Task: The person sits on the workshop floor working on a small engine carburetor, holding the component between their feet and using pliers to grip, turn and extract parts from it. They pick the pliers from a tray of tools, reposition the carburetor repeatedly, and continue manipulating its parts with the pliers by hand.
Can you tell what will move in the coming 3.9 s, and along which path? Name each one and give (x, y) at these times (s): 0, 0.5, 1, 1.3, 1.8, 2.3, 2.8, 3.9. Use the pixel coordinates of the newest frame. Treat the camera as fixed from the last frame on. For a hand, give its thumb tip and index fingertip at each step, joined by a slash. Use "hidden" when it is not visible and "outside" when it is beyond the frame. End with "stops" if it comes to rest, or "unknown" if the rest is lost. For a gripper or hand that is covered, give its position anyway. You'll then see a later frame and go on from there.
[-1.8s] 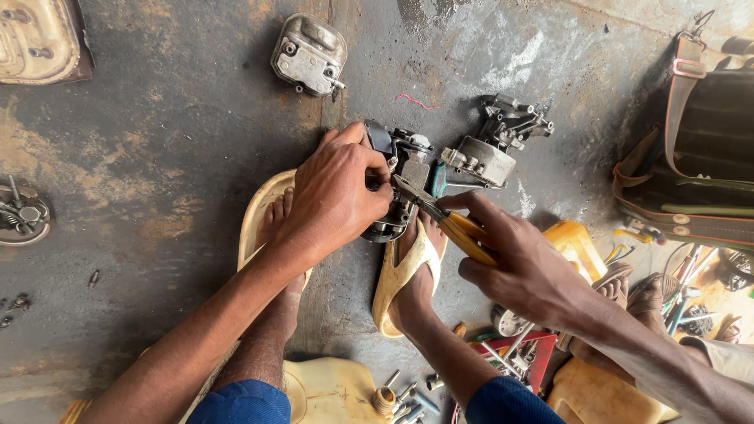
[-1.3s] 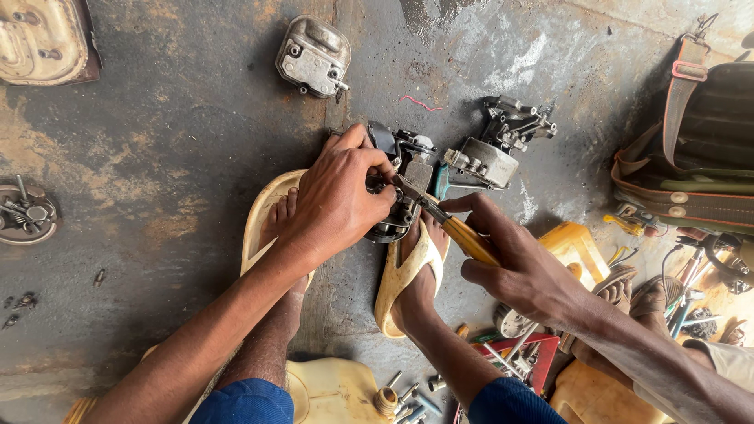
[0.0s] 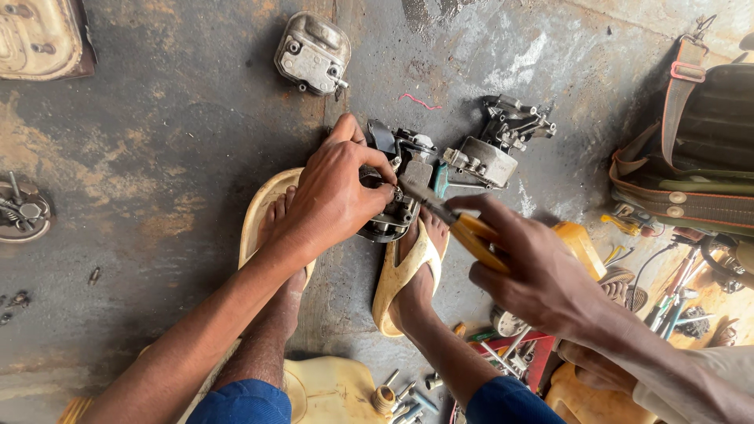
yellow-handled pliers: (454, 220) (474, 195) (477, 197) (454, 219) (475, 197) (483, 205) (490, 202) (502, 200)
small black and grey engine assembly (carburetor): (399, 185) (401, 187) (401, 186) (402, 187) (401, 188) (400, 182) (406, 176) (419, 174)
left hand: (390, 193)/(387, 180) (392, 192)/(390, 181) (391, 193)/(389, 182) (391, 197)/(387, 185) (391, 198)/(387, 188) (390, 193)/(387, 181) (397, 186)/(389, 178) (418, 200)/(404, 186)
right hand: (473, 266)/(456, 208) (491, 258)/(480, 191) (488, 258)/(477, 184) (470, 266)/(450, 197) (487, 262)/(477, 193) (495, 257)/(479, 191) (506, 247)/(490, 191) (519, 249)/(507, 190)

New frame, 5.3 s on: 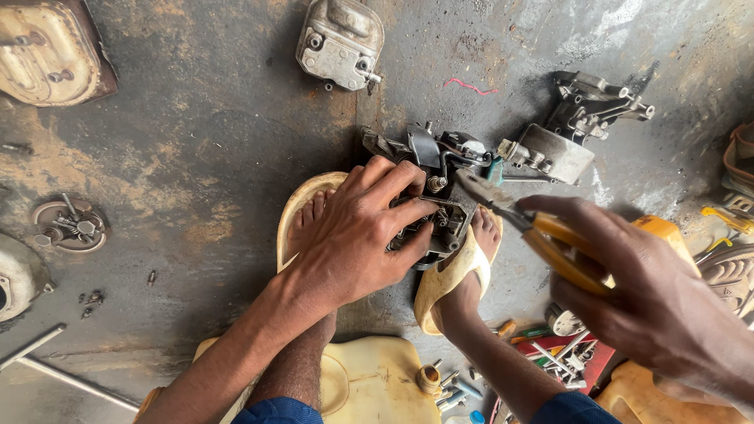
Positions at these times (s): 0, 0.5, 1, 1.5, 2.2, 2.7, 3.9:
yellow-handled pliers: (527, 225) (504, 250) (498, 251) (493, 249) (525, 235) (520, 238) (516, 227)
left hand: (424, 234)/(430, 212) (423, 231)/(426, 206) (429, 223)/(422, 202) (430, 221)/(415, 189) (427, 223)/(433, 193) (431, 220)/(430, 200) (421, 218)/(426, 214)
right hand: (552, 290)/(525, 206) (539, 317)/(509, 235) (532, 318)/(500, 240) (520, 313)/(493, 232) (547, 302)/(530, 220) (542, 304)/(520, 222) (542, 288)/(520, 210)

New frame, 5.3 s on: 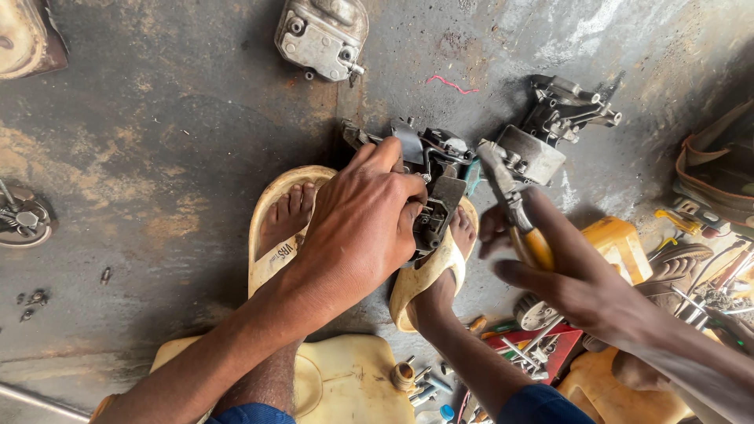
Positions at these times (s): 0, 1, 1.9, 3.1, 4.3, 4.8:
yellow-handled pliers: (522, 218) (455, 179) (444, 169) (448, 161) (442, 159) (441, 162)
small black and grey engine assembly (carburetor): (432, 192) (424, 186) (415, 193) stops
left hand: (410, 211)/(410, 207) (407, 213)/(408, 203) (394, 265)/(401, 211) (389, 252)/(399, 204) (394, 251)/(405, 190) (393, 251)/(403, 198)
right hand: (493, 270)/(487, 224) (432, 212)/(444, 180) (420, 203)/(446, 169) (420, 208)/(446, 164) (413, 198)/(444, 155) (415, 206)/(443, 160)

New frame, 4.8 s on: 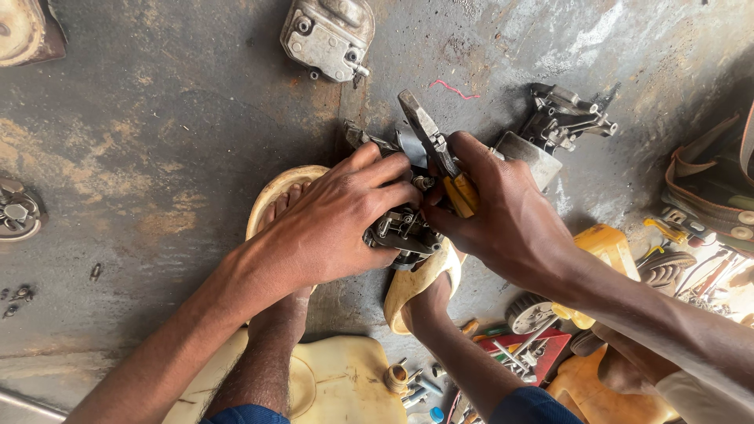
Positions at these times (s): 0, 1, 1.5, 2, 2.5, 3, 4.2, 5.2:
left hand: (397, 255)/(409, 203) (403, 257)/(418, 194) (398, 261)/(423, 199) (401, 263)/(418, 208) (400, 265)/(418, 213) (401, 264)/(421, 210) stops
right hand: (423, 212)/(451, 168) (428, 210)/(442, 168) (435, 216)/(442, 178) (433, 214)/(444, 173) (429, 220)/(442, 178) (434, 217)/(446, 181) (438, 231)/(453, 183) (432, 217)/(448, 170)

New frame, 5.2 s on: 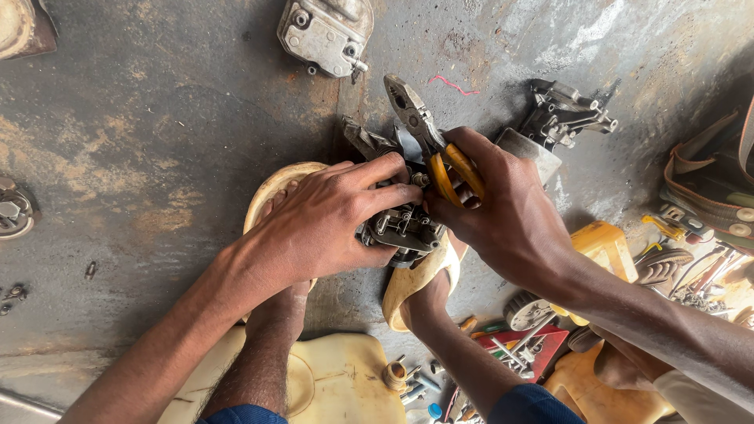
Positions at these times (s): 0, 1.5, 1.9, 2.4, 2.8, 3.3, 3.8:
yellow-handled pliers: (438, 150) (442, 161) (474, 185) (517, 227) (533, 235) (491, 255) (489, 257)
small black and grey engine assembly (carburetor): (419, 196) (431, 198) stops
left hand: (394, 255)/(416, 197) (421, 216)/(414, 201) (423, 215)/(412, 211) (422, 217)/(418, 204) stops
right hand: (424, 205)/(441, 157) (440, 195)/(444, 156) (475, 208)/(470, 188) (525, 273)/(518, 223) (527, 284)/(531, 222) (511, 304)/(511, 249) (507, 315)/(499, 246)

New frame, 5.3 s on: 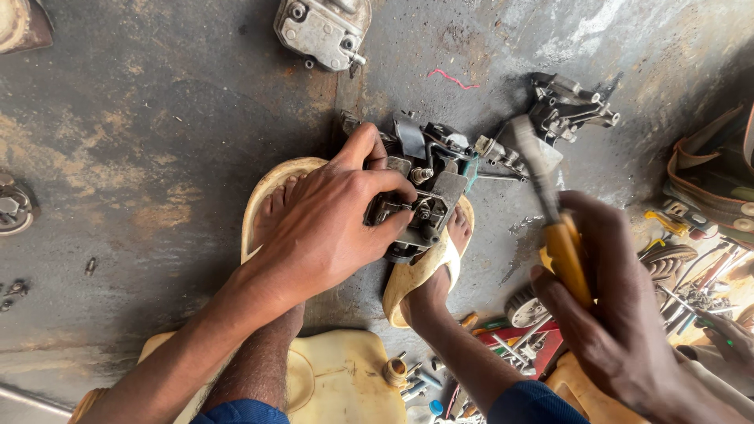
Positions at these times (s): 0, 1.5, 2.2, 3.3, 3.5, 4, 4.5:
yellow-handled pliers: (554, 223) (498, 243) (519, 226) (489, 256) (501, 251) (487, 247) (516, 236)
left hand: (408, 221)/(404, 201) (419, 215)/(417, 197) (411, 226)/(420, 195) (413, 226)/(418, 203) (410, 226)/(417, 203) (411, 225)/(416, 200) (433, 213)/(423, 196)
right hand: (536, 279)/(548, 216) (521, 302)/(510, 230) (522, 281)/(518, 223) (505, 309)/(501, 241) (520, 303)/(519, 240) (509, 304)/(501, 234) (524, 290)/(526, 219)

